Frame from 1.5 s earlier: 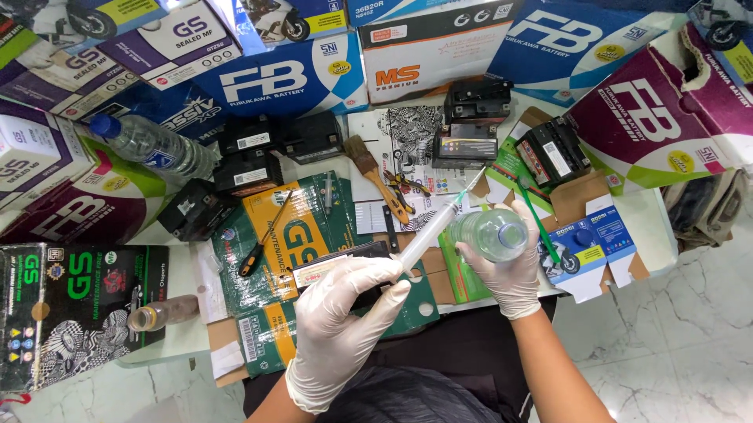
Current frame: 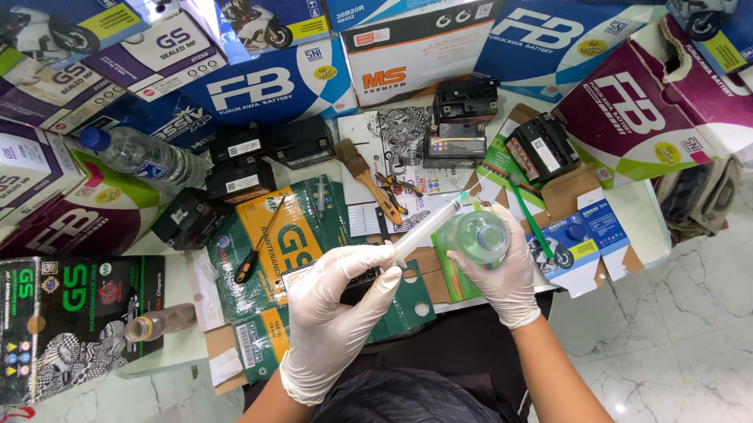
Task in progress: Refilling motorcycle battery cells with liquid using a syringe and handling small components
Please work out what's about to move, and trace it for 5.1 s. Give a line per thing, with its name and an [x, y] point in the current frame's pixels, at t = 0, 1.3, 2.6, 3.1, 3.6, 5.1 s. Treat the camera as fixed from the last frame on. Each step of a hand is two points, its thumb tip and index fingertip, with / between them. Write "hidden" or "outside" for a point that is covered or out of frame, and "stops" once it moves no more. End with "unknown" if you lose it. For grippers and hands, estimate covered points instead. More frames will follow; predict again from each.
clear plastic syringe: [424, 231] [453, 261] [499, 316] [495, 299] hidden hidden
left hand: [395, 271]/[388, 253] [430, 318]/[422, 296] [505, 395]/[505, 370] [497, 350]/[507, 322] [518, 290]/[528, 274] [530, 246]/[529, 276]
right hand: [452, 255]/[495, 206] [472, 272]/[523, 208] [495, 377]/[488, 319] [494, 331]/[485, 289] [516, 291]/[489, 259] [513, 251]/[487, 261]

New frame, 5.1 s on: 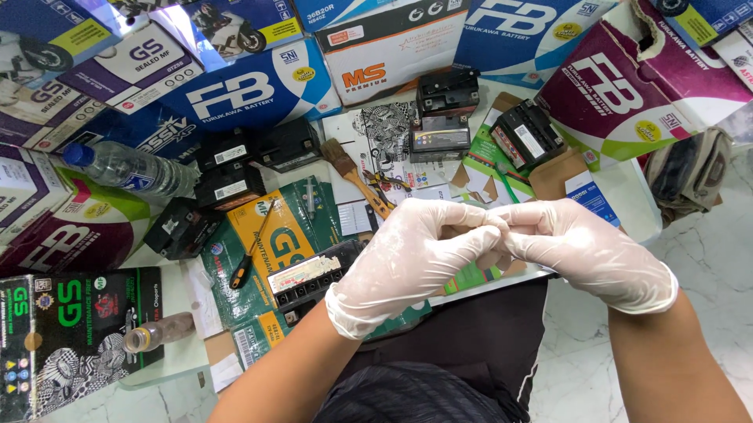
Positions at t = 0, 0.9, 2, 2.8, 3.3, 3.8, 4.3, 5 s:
left hand: [500, 232]/[503, 262] [497, 224]/[515, 232] [512, 227]/[549, 200] [518, 218]/[527, 216] [506, 217]/[538, 204] [495, 213]/[534, 197] [492, 211]/[534, 190] [502, 217]/[537, 195]
right hand: [491, 239]/[468, 250] [491, 237]/[479, 254] [500, 225]/[476, 236] [505, 221]/[490, 235] [505, 224]/[493, 252] [505, 230]/[481, 237] [493, 223]/[486, 249] [497, 230]/[491, 256]

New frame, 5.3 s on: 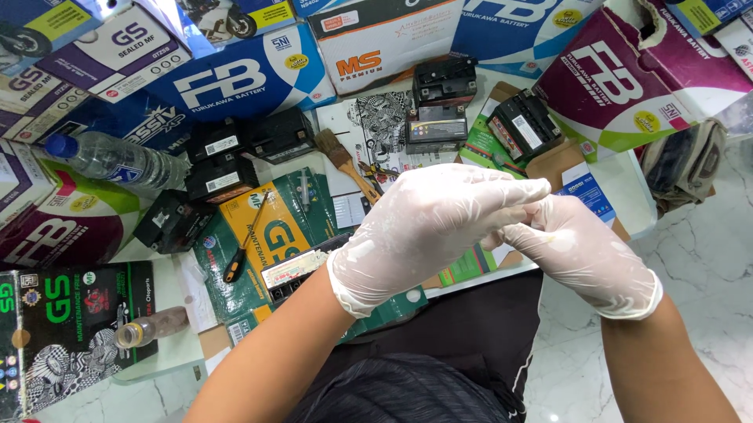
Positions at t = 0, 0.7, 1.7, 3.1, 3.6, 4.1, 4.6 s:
clear plastic syringe: hidden hidden hidden [507, 195] [491, 189] [488, 191] [531, 214]
left hand: [495, 209]/[543, 188] [483, 207]/[547, 186] [528, 213]/[546, 175] [531, 190]/[544, 171] [522, 186]/[528, 166] [521, 189]/[533, 167] [557, 220]/[578, 180]
right hand: [501, 227]/[492, 254] [500, 230]/[486, 253] [485, 225]/[484, 249] [493, 212]/[494, 250] [501, 226]/[494, 204] [467, 240]/[472, 203] [512, 222]/[500, 219]

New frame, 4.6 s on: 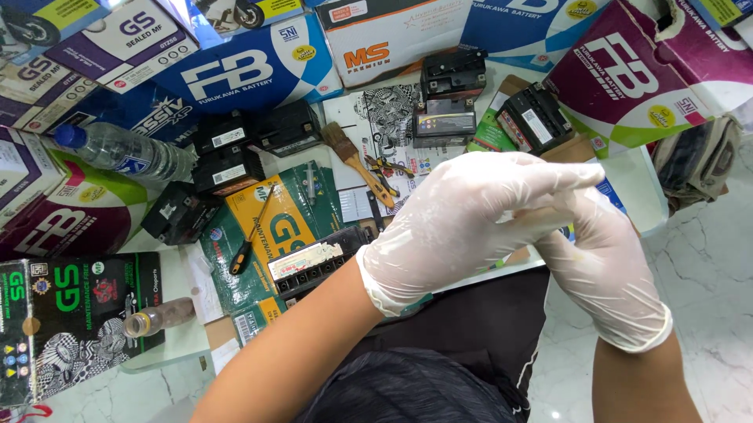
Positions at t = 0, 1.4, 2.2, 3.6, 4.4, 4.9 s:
clear plastic syringe: [544, 207] [519, 197] [495, 205] [382, 204] [340, 238] [349, 239]
uncapped clear plastic bottle: [482, 222] [482, 222] [482, 222] [471, 214] [462, 164] [461, 156]
left hand: [571, 213]/[595, 172] [515, 215]/[509, 192] [510, 216]/[501, 194] [428, 217]/[419, 202] [378, 236]/[357, 204] [387, 229]/[385, 199]
right hand: [523, 215]/[511, 213] [515, 207]/[512, 188] [511, 207]/[514, 188] [437, 238]/[477, 177] [436, 183]/[477, 128] [438, 176]/[481, 119]

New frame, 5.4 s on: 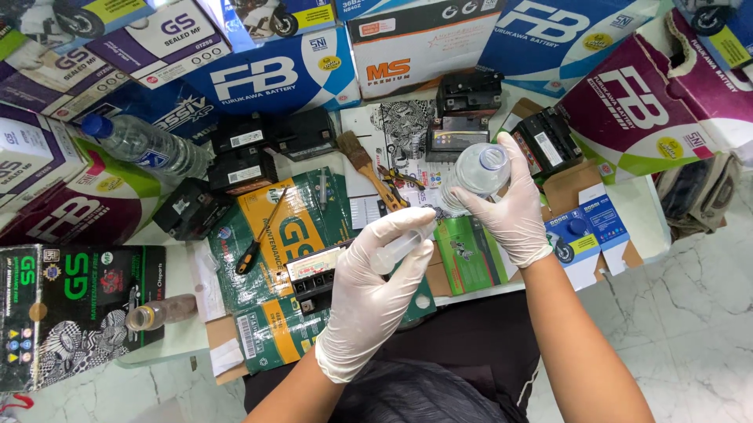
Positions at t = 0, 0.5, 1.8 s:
uncapped clear plastic bottle: [479, 172] [475, 171] [456, 177]
left hand: [427, 246]/[426, 217] [419, 243]/[419, 215] [387, 233]/[384, 200]
right hand: [455, 193]/[502, 135] [458, 194]/[505, 131] [477, 177]/[531, 108]

